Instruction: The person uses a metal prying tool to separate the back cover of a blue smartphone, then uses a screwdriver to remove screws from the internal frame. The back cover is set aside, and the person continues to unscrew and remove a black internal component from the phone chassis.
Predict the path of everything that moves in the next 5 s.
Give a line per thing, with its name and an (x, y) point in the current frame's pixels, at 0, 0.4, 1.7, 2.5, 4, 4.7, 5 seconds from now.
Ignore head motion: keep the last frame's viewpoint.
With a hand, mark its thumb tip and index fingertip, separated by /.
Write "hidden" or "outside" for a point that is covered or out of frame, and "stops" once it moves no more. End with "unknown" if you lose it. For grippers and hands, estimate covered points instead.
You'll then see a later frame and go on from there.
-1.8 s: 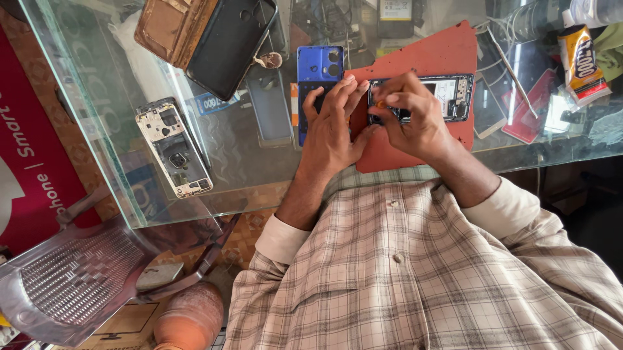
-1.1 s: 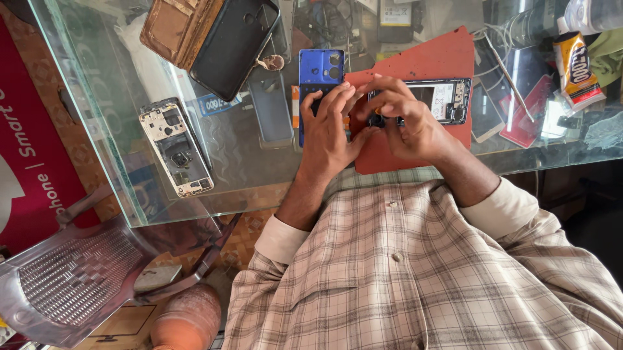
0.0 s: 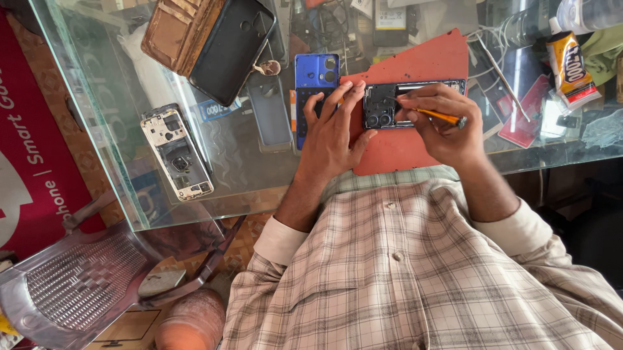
orange screwdriver: (438, 117) (407, 103) (388, 120) (414, 99) (378, 124) stops
left hand: (376, 131)/(359, 89) (375, 129)/(359, 88) (373, 128)/(360, 87) (372, 129)/(361, 88) (362, 131)/(357, 88) (356, 136)/(354, 88) (362, 126)/(354, 89)
right hand: (411, 113)/(409, 104) (395, 114)/(425, 96) (388, 122)/(397, 115) (406, 110)/(433, 85) (365, 130)/(380, 120) (366, 131)/(378, 124) (371, 126)/(376, 110)

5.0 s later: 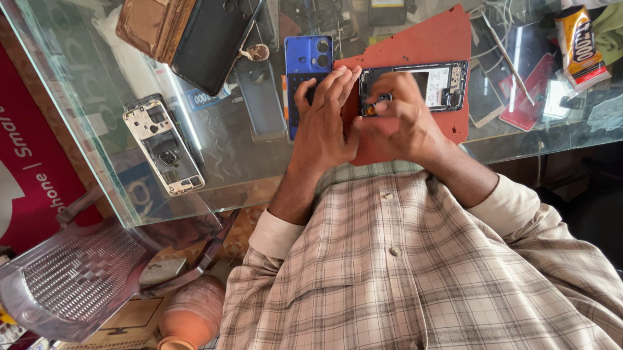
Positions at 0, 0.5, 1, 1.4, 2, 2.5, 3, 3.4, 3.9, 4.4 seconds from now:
opened blue smartphone: (413, 89) (412, 89) (412, 89) (410, 89) (407, 91) (409, 102) (414, 114) (412, 108) (417, 107) (410, 135)
orange screwdriver: (372, 111) (370, 111) (369, 111) (399, 94) (449, 66) (459, 93) (447, 104) (458, 78) (462, 77) (449, 159)
black motherboard cover with camera rings: (375, 92) (375, 92) (375, 92) (375, 92) (375, 92) hidden hidden hidden hidden (374, 143)
left hand: (357, 115)/(347, 76) (352, 120)/(346, 73) (355, 116)/(345, 74) (351, 121)/(345, 76) (355, 120)/(348, 73) (369, 141)/(373, 103) (375, 123)/(370, 107) (388, 104)/(354, 60) (405, 137)/(371, 73) (343, 109)/(345, 96)
right hand: (367, 115)/(371, 98) (369, 125)/(371, 115) (361, 118)/(368, 105) (369, 122)/(370, 114) (430, 84)/(479, 38) (444, 140)/(444, 85) (444, 118)/(445, 97) (449, 96)/(445, 86) (447, 97)/(447, 85) (457, 145)/(457, 144)

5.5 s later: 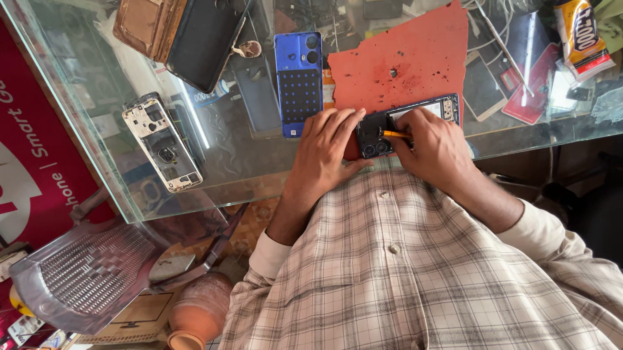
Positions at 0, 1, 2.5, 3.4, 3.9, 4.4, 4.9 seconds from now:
opened blue smartphone: (407, 126) (409, 127) (482, 75) (431, 95) (418, 100) (412, 97) (412, 97)
orange screwdriver: (396, 134) (406, 126) (536, 77) (481, 88) (412, 142) (478, 127) (417, 111)
black motherboard cover with camera rings: (373, 136) (376, 138) hidden hidden (380, 111) (373, 106) (373, 106)
left hand: (370, 164)/(361, 109) (375, 165)/(367, 119) (405, 157)/(410, 95) (386, 141)/(361, 78) (388, 141)/(368, 92) (384, 146)/(357, 88) (374, 135)/(347, 88)
right hand: (392, 138)/(406, 124) (395, 144)/(408, 122) (503, 83)/(515, 84) (454, 102)/(459, 96) (425, 125)/(425, 123) (452, 111)/(447, 109) (406, 119)/(439, 95)

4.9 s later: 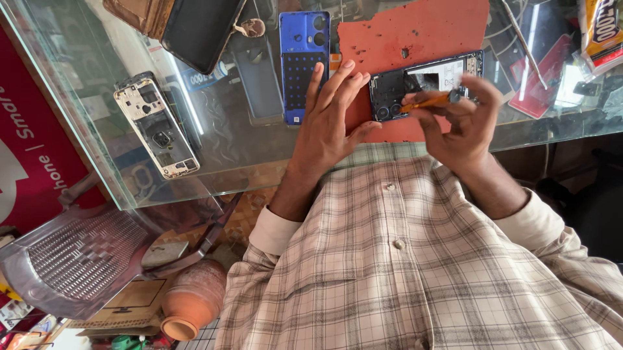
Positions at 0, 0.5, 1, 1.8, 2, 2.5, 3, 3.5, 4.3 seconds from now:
orange screwdriver: (431, 100) (412, 119) (401, 128) (403, 121) (401, 117) (405, 123) (404, 120) (408, 118) (408, 110)
left hand: (384, 124)/(359, 74) (383, 125)/(358, 73) (379, 122)/(355, 72) (355, 106)/(340, 82) (365, 108)/(346, 74) (358, 105)/(343, 73) (372, 114)/(362, 74) (382, 120)/(366, 75) (374, 118)/(371, 84)
right hand: (419, 108)/(457, 84) (404, 122)/(423, 116) (399, 129)/(398, 138) (397, 120)/(412, 118) (390, 124)/(411, 115) (405, 120)/(413, 116) (389, 127)/(414, 111) (398, 120)/(415, 110) (402, 118)/(433, 96)

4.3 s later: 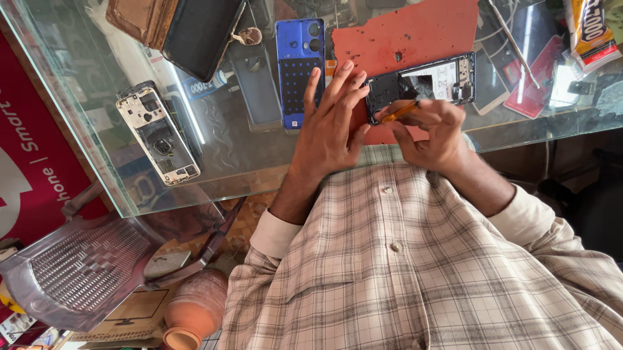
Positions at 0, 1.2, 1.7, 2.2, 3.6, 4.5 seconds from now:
orange screwdriver: (400, 113) (403, 91) (398, 95) (402, 94) (425, 79) (430, 76)
black motherboard cover with camera rings: (383, 96) (383, 96) (383, 96) (383, 96) (392, 104) (362, 108)
left hand: (368, 122)/(363, 88) (383, 129)/(358, 80) (383, 129)/(357, 81) (383, 130)/(360, 81) (390, 124)/(389, 82) (376, 135)/(368, 80)
right hand: (395, 121)/(424, 99) (398, 98)/(413, 97) (402, 97)/(418, 104) (404, 97)/(418, 105) (418, 88)/(423, 98) (408, 95)/(423, 86)

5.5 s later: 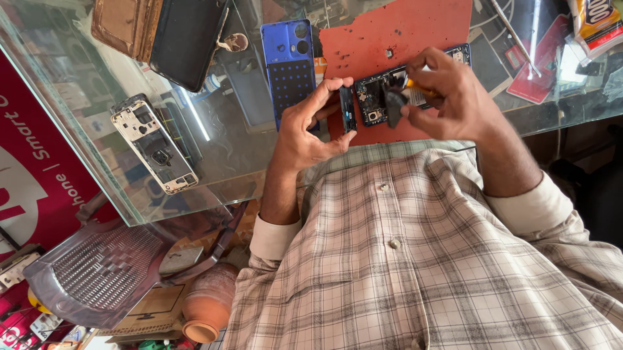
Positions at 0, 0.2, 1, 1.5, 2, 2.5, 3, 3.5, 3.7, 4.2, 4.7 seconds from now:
opened blue smartphone: (413, 85) (415, 85) (411, 83) (417, 83) (416, 86) (410, 103) (376, 139) (382, 149) (383, 150) (385, 146) (390, 143)
orange screwdriver: (421, 88) (390, 126) (386, 147) (418, 118) (456, 84) (504, 41) stops
black motherboard cover with camera rings: (348, 109) (349, 110) (332, 61) (332, 40) stops
left hand: (352, 133)/(337, 79) (354, 134)/(342, 79) (335, 78)/(326, 22) (373, 81)/(361, 47) (371, 98)/(363, 86) (368, 92)/(351, 75) (370, 103)/(366, 84) (371, 109)/(379, 105) (374, 111)/(382, 104) (370, 116)/(380, 97) (374, 134)/(386, 103)
right hand: (410, 109)/(411, 92) (387, 140)/(380, 109) (384, 155)/(371, 106) (432, 121)/(419, 103) (460, 95)/(470, 43) (423, 132)/(426, 68) (394, 162)/(405, 118) (407, 137)/(408, 124) (407, 137)/(410, 124) (417, 141)/(425, 133) (410, 133)/(407, 122)

